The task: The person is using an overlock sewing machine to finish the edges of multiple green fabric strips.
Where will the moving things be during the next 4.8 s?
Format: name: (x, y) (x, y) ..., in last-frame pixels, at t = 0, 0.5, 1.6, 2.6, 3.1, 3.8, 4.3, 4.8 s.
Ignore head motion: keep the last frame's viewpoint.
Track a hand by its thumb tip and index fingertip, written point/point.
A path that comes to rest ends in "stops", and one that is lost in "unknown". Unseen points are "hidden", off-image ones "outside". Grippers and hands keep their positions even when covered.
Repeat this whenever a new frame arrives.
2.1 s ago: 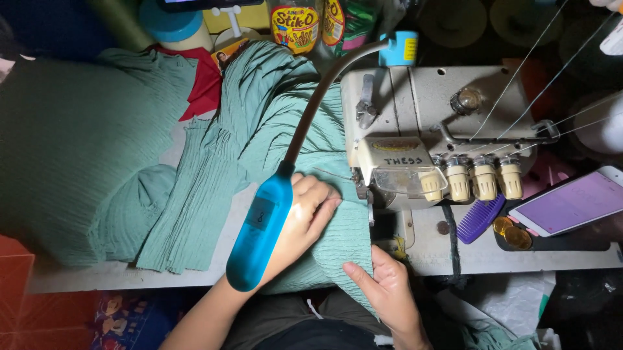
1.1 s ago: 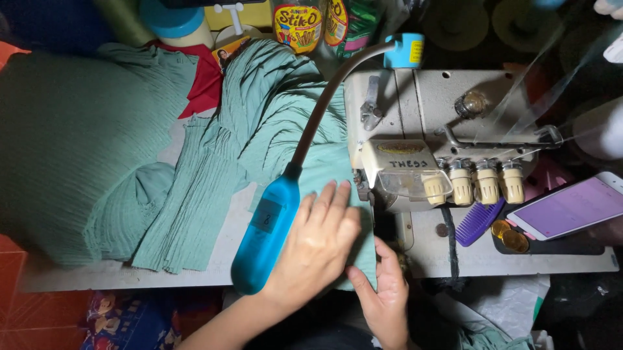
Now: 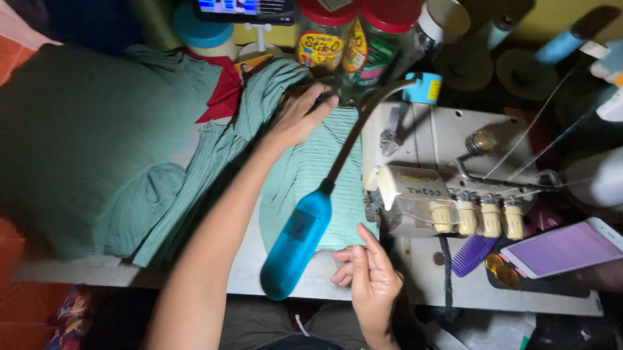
green fabric strip: hidden hidden (170, 192) (267, 217) (335, 255) (317, 232) (324, 232) (316, 233)
left hand: (334, 102)/(332, 93) (203, 237)/(181, 220) (141, 204)/(134, 208) (269, 254)/(252, 216) (353, 253)/(337, 258) (361, 214)/(343, 212) (354, 212)/(359, 211) (358, 226)/(368, 229)
right hand: (358, 252)/(361, 226) (334, 290)/(327, 276) (288, 293)/(279, 281) (272, 230)/(270, 238) (341, 296)/(336, 291) (385, 280)/(379, 271) (406, 255)/(378, 233) (408, 258)/(378, 235)

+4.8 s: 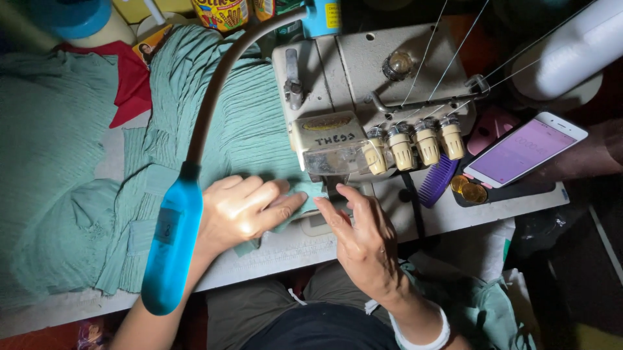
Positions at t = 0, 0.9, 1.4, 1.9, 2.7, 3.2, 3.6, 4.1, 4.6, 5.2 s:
green ribbed fabric panel: (248, 136) (248, 136) (248, 136) (236, 113) (231, 108) stops
green fabric strip: (258, 212) (264, 208) (259, 206) (225, 207) (157, 252) stops
green ribbed fabric panel: hidden hidden hidden hidden outside outside (253, 249) (264, 324) (265, 242) (269, 242)
left hand: (290, 195)/(302, 195) (276, 180)/(299, 176) (289, 197)/(299, 173) (277, 177)/(292, 148) (63, 187)/(14, 177) outside (258, 297)/(266, 292) (256, 302)/(239, 306) (252, 196)/(251, 189) (286, 161)/(276, 170)
right hand: (358, 209)/(318, 197) (355, 208)/(314, 197) (354, 209)/(317, 194) (355, 206)/(317, 189) (309, 263)/(297, 259) (187, 277)/(166, 228) (274, 250)/(252, 218) (289, 312)/(269, 292) (292, 266)/(300, 230) (319, 244)/(314, 238)

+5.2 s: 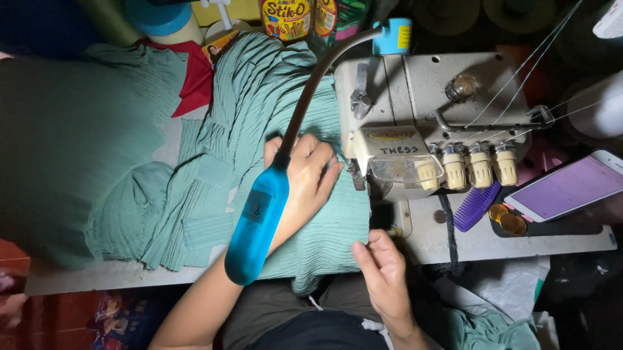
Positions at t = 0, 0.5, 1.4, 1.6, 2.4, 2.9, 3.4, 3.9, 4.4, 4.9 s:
green ribbed fabric panel: (316, 233) (292, 225) (310, 208) (310, 208) (317, 214) (321, 218) (321, 222) (318, 227) (317, 225) (317, 204)
green fabric strip: hidden (183, 169) (351, 243) (366, 254) (341, 208) (340, 192) (336, 179) (320, 161) stops
left hand: (340, 160)/(329, 167) (176, 153)/(173, 143) (347, 237)/(340, 235) (351, 249)/(355, 232) (338, 197)/(324, 207) (336, 182)/(324, 192) (333, 185)/(339, 173) (340, 198)/(330, 202) (349, 210)/(354, 194) (348, 212)/(351, 202)
right hand: (355, 245)/(350, 239) (340, 260)/(339, 231) (355, 267)/(381, 234) (353, 296)/(355, 268) (347, 248)/(363, 230) (348, 248)/(365, 233) (353, 246)/(370, 233) (351, 249)/(367, 234) (351, 252)/(366, 239) (357, 254)/(370, 240)

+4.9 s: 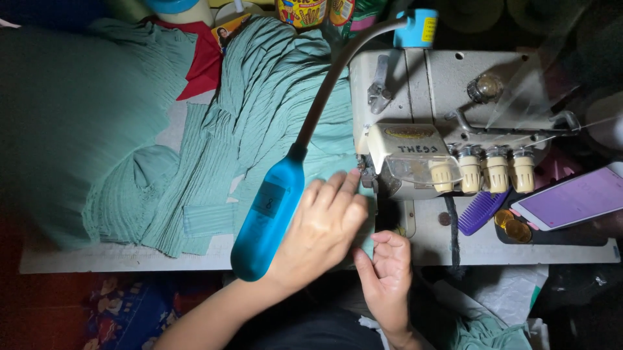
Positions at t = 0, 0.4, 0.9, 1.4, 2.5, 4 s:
green ribbed fabric panel: (321, 199) (321, 208) (313, 165) (304, 138) stops
green fabric strip: hidden hidden hidden hidden (99, 155) (228, 216)
left hand: (354, 210)/(358, 201) (348, 170)/(345, 139) (335, 88)/(338, 58) (289, 34)/(298, 33) (78, 160)/(68, 166) (229, 227)/(236, 219)
right hand: (359, 252)/(373, 239) (356, 252)/(362, 239) (358, 231)/(362, 210) (359, 235)/(354, 216) (306, 293)/(298, 288) (319, 291)/(309, 288)

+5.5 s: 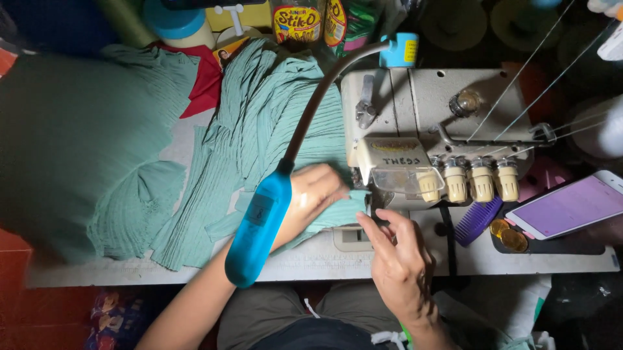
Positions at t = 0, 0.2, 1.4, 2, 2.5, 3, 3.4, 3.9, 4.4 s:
green ribbed fabric panel: (307, 136) (307, 136) (298, 129) (302, 112) (293, 115) stops
green fabric strip: (311, 216) (302, 210) (273, 189) (231, 221) (231, 221) (231, 221) (231, 221) (231, 221) hidden
green ribbed fabric panel: hidden hidden hidden (61, 166) (63, 169) (129, 293) (278, 283) (323, 240) (300, 228)
left hand: (340, 191)/(339, 195) (336, 204)/(346, 208) (332, 155)/(334, 118) (243, 99)/(256, 66) (99, 233)/(70, 234) (235, 344)/(238, 343) (231, 276)/(223, 279) (331, 178)/(322, 181) (225, 185)/(214, 179)
right hand: (390, 225)/(361, 214) (390, 226)/(361, 218) (391, 227)/(368, 218) (321, 280)/(311, 277) (300, 304)/(288, 296) outside/(258, 315) (316, 308)/(313, 307) (329, 268)/(336, 245) (339, 265)/(342, 238)

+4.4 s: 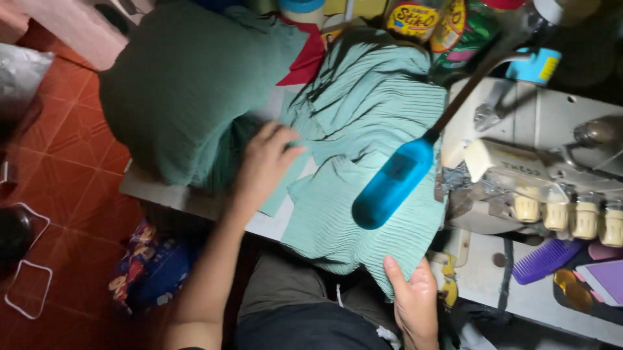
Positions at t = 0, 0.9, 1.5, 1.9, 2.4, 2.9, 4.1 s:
green ribbed fabric panel: (360, 214) (368, 218) (368, 218) (368, 218) (377, 233) (380, 231) (387, 231)
green fabric strip: (282, 180) (359, 283) (379, 212) (429, 235) (425, 209) (419, 192) (417, 166)
left hand: (308, 153)/(300, 145) (342, 294)/(338, 292) (318, 158)/(311, 162) (443, 220)/(427, 219) (426, 202)/(418, 202) (424, 192)/(411, 192) (422, 205)/(420, 207)
right hand: (389, 260)/(396, 237) (345, 308)/(362, 242) (431, 257)/(430, 240) (450, 242)/(442, 233) (396, 254)/(395, 236) (399, 255)/(399, 235) (400, 255)/(402, 233)

